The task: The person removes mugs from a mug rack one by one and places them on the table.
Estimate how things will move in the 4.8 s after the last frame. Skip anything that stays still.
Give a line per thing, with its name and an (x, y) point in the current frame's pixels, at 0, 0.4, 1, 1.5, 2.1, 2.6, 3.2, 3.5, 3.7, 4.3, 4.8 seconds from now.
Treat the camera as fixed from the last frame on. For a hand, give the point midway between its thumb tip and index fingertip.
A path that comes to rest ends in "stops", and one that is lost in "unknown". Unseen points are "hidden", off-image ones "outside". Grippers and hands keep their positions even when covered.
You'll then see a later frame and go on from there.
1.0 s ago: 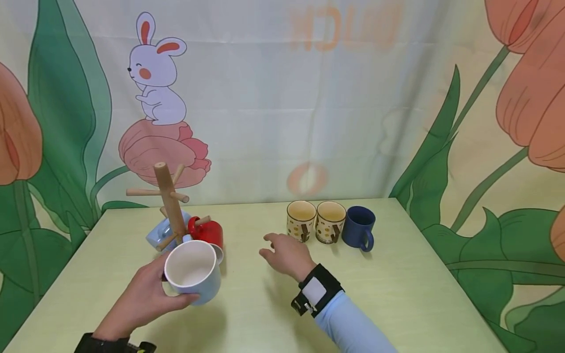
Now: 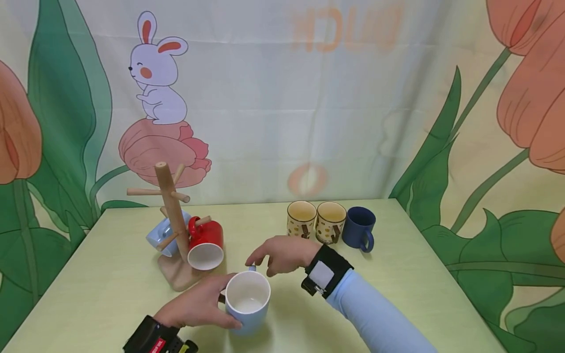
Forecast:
light blue mug: (248, 300) (251, 314) (251, 313) (247, 294) (262, 260) (296, 253) (343, 254) (360, 253) (365, 256) stops
left hand: (246, 288) (248, 298) (247, 295) (235, 274) (230, 261) (217, 276) stops
right hand: (255, 259) (255, 278) (256, 276) (261, 266) (274, 258) (298, 254) (338, 256) (352, 257) (355, 259) (359, 260) (361, 258)

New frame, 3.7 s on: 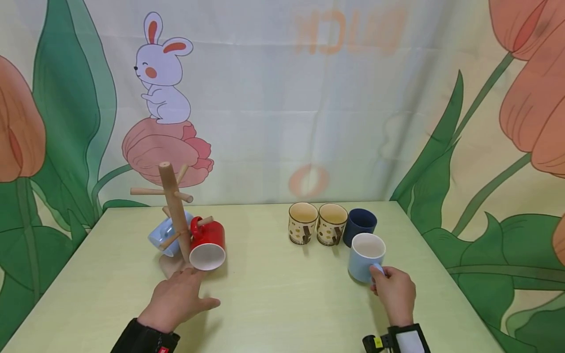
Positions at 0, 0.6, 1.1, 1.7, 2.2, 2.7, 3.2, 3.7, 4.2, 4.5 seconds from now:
left hand: (217, 275) (217, 276) (217, 276) (214, 274) (203, 271) (188, 266) (177, 253) (177, 244) stops
right hand: (357, 261) (360, 262) (362, 259) (364, 250) (345, 243) (306, 237) (273, 233) (236, 224) (212, 219) (212, 215)

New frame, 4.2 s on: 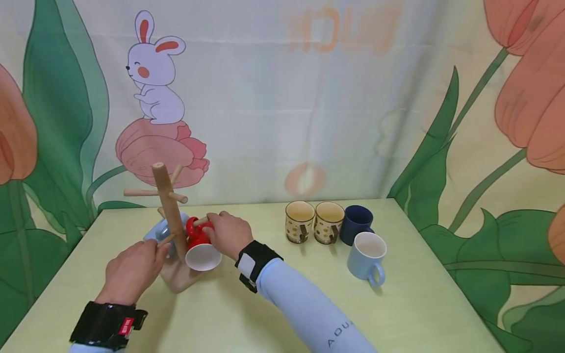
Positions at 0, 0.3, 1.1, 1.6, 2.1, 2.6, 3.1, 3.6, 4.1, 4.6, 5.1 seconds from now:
light blue mug: (162, 234) (162, 234) (162, 236) (169, 240) (161, 240) (162, 239) (163, 241) (165, 243) (166, 247) (167, 251) (170, 253)
left hand: (170, 248) (170, 247) (182, 248) (168, 227) (171, 206) (174, 209) (172, 210) (171, 213) (169, 218) (169, 222) (167, 226)
right hand: (209, 219) (208, 216) (212, 209) (205, 219) (182, 246) (182, 248) (186, 247) (194, 242) (187, 240) (205, 239) (210, 236)

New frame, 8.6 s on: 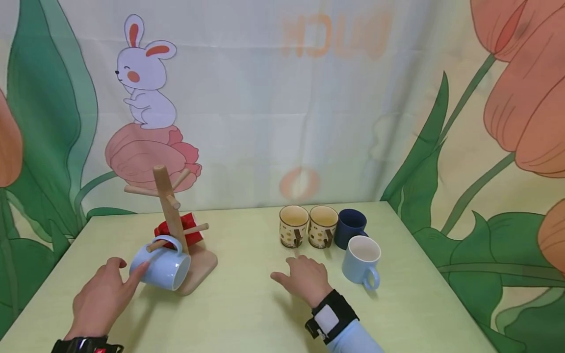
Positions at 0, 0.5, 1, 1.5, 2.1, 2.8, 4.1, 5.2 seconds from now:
light blue mug: (162, 266) (162, 266) (162, 266) (161, 266) (160, 266) (161, 267) (133, 272) (189, 259)
left hand: (145, 255) (145, 264) (149, 263) (159, 260) (160, 253) (159, 252) (134, 256) (183, 240)
right hand: (273, 258) (291, 273) (291, 271) (292, 271) (293, 271) (294, 271) stops

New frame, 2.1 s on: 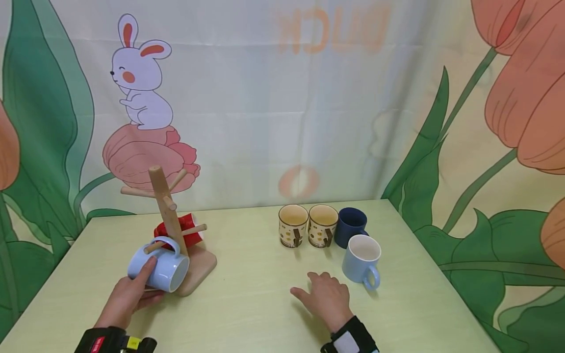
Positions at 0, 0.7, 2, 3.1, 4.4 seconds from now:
light blue mug: (159, 267) (160, 268) (131, 274) (187, 260) (248, 264)
left hand: (159, 254) (158, 253) (133, 258) (181, 241) (244, 254)
right hand: (293, 271) (294, 271) (294, 268) (295, 267) (276, 270)

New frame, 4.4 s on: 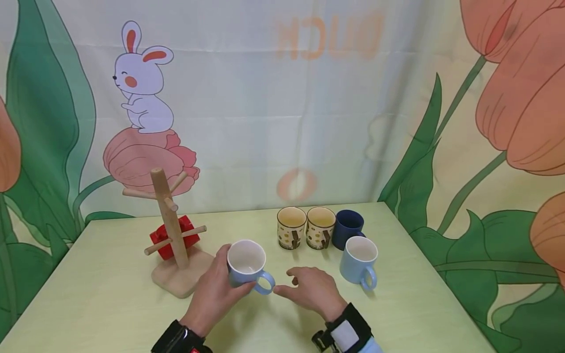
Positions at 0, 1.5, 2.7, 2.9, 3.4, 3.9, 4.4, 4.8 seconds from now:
light blue mug: (247, 265) (268, 275) (324, 260) (327, 260) stops
left hand: (243, 255) (251, 264) (227, 279) (226, 280) (226, 281) (226, 282) (223, 277) (215, 273)
right hand: (275, 271) (275, 279) (320, 265) (322, 265) (324, 267) (324, 267) (325, 263) (320, 253)

